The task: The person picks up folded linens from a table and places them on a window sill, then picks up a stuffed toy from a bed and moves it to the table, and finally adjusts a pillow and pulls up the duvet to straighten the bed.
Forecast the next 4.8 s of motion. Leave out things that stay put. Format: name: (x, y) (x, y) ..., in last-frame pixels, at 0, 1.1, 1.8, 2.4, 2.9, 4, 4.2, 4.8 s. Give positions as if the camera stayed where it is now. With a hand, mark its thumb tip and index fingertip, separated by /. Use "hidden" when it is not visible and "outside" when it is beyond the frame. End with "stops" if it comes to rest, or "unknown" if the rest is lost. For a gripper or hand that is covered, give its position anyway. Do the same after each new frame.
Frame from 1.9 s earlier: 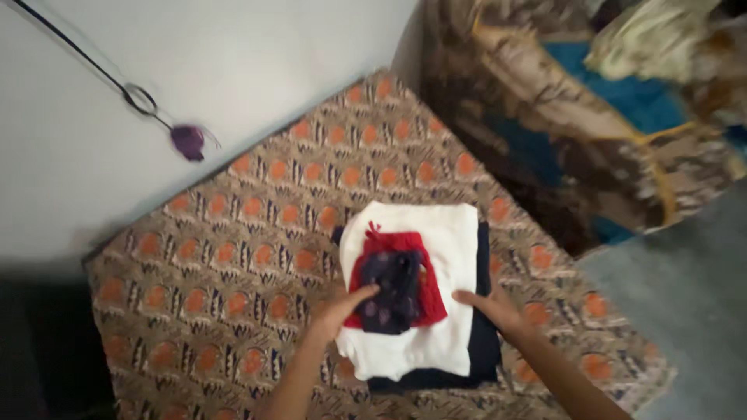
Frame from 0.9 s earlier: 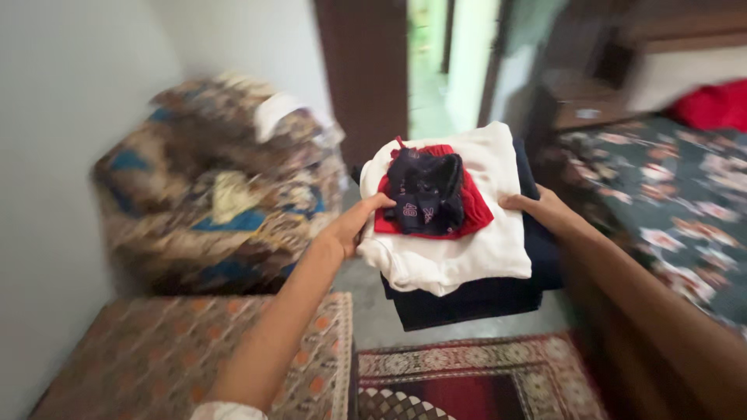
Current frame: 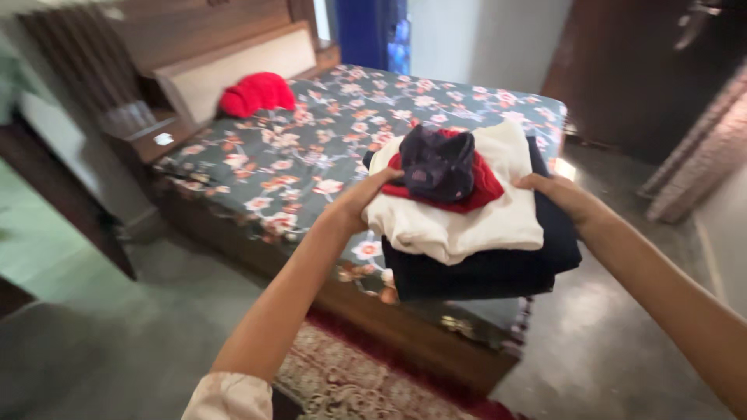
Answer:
stack of folded linens: (469, 212) outside outside outside outside outside outside hidden
left hand: (403, 174)/(418, 180) (725, 62)/(732, 76) outside outside outside outside outside (691, 37)/(692, 6)
right hand: (521, 182)/(513, 190) outside outside outside outside outside outside (685, 42)/(686, 18)

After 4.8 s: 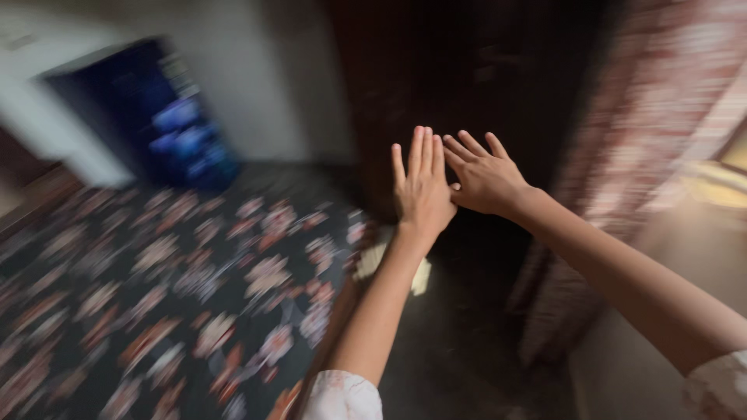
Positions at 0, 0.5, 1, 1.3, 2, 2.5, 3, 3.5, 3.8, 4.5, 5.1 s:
left hand: (457, 186)/(434, 134) (208, 406)/(135, 372) outside unknown
right hand: (452, 190)/(443, 144) (204, 408)/(162, 355) outside unknown

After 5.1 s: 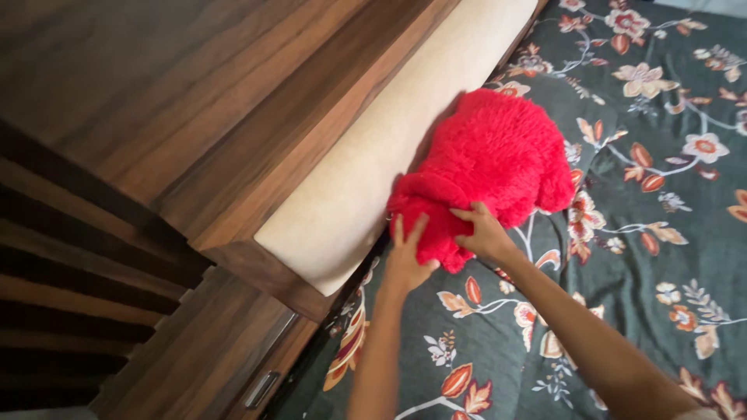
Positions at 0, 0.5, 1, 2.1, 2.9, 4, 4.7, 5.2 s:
red teddy bear: (484, 169) (485, 215) outside hidden hidden hidden hidden hidden
left hand: (439, 263)/(420, 214) (387, 178)/(409, 173) (156, 385)/(179, 308) unknown
right hand: (455, 241)/(452, 207) (511, 196)/(499, 146) (453, 366)/(411, 270) unknown

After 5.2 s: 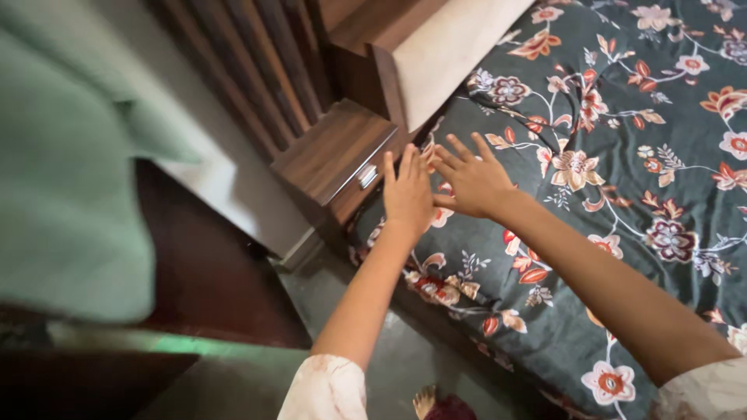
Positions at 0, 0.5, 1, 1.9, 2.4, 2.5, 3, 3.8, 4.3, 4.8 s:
dark green floral pillow: (476, 216) (476, 216) (476, 216) (404, 115) outside outside (359, 19) stops
dark green floral pillow: (537, 64) (537, 64) (537, 64) (537, 64) (537, 64) (537, 64) (537, 64) (526, 101) outside outside
left hand: (436, 204)/(423, 160) (450, 204)/(431, 167) (452, 195)/(412, 178) (474, 15)/(455, 5) outside outside (458, 54)/(464, 25) (478, 137)/(462, 138) outside outside
right hand: (433, 201)/(437, 160) (459, 199)/(460, 174) (504, 195)/(509, 170) (514, 32)/outside outside (421, 21)/outside (513, 59)/(490, 30) (523, 199)/(515, 163) (547, 92)/(577, 71) outside

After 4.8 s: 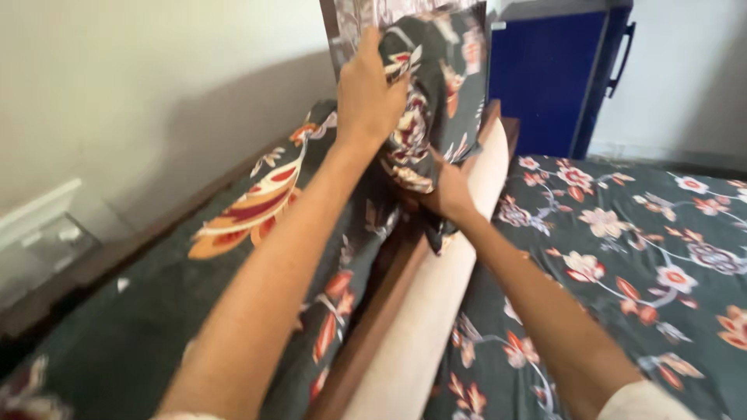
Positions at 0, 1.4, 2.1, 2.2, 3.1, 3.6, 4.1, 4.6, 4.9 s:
dark green floral pillow: (222, 286) (222, 286) (222, 286) (222, 286) (222, 286) (222, 286) (222, 286) (267, 261) (297, 298)
dark green floral pillow: (432, 105) (466, 166) (428, 148) (393, 117) (78, 60) (149, 92) (320, 213) (423, 285) (367, 320)
left hand: (405, 74)/(379, 45) (419, 268)/(422, 208) (399, 258)/(342, 222) (342, 228)/(293, 210) (123, 230)/outside (197, 234)/(126, 167) (391, 405)/(406, 356) (397, 338)/(403, 304) outside
right hand: (405, 188)/(425, 143) (513, 172)/(502, 183) (437, 88)/(438, 53) (413, 36)/(415, 11) outside (169, 167)/(125, 110) (418, 371)/(403, 328) (545, 308)/(517, 277) (496, 372)/(495, 372)

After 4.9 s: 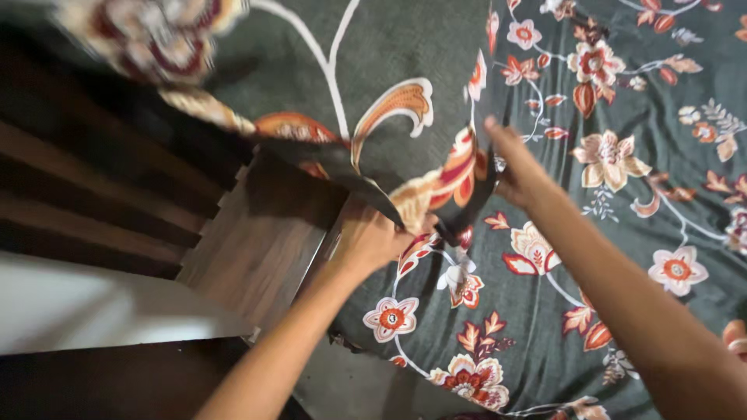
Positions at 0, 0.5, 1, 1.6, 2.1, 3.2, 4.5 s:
dark green floral pillow: (228, 80) (341, 155) (404, 197) (404, 197) (417, 182) (317, 236) (422, 75)
dark green floral pillow: (338, 93) (351, 130) (538, 138) (557, 202) (569, 197) (650, 207) outside
left hand: (416, 226)/(419, 190) (387, 257)/(349, 241) (337, 244)/(331, 245) (361, 232)/(350, 222) (423, 198)/(391, 202) (267, 261)/(204, 228) outside
right hand: (499, 128)/(497, 133) (442, 203)/(455, 177) (449, 231)/(459, 213) (432, 268)/(434, 250) (448, 214)/(504, 140) (695, 157)/(703, 146) outside

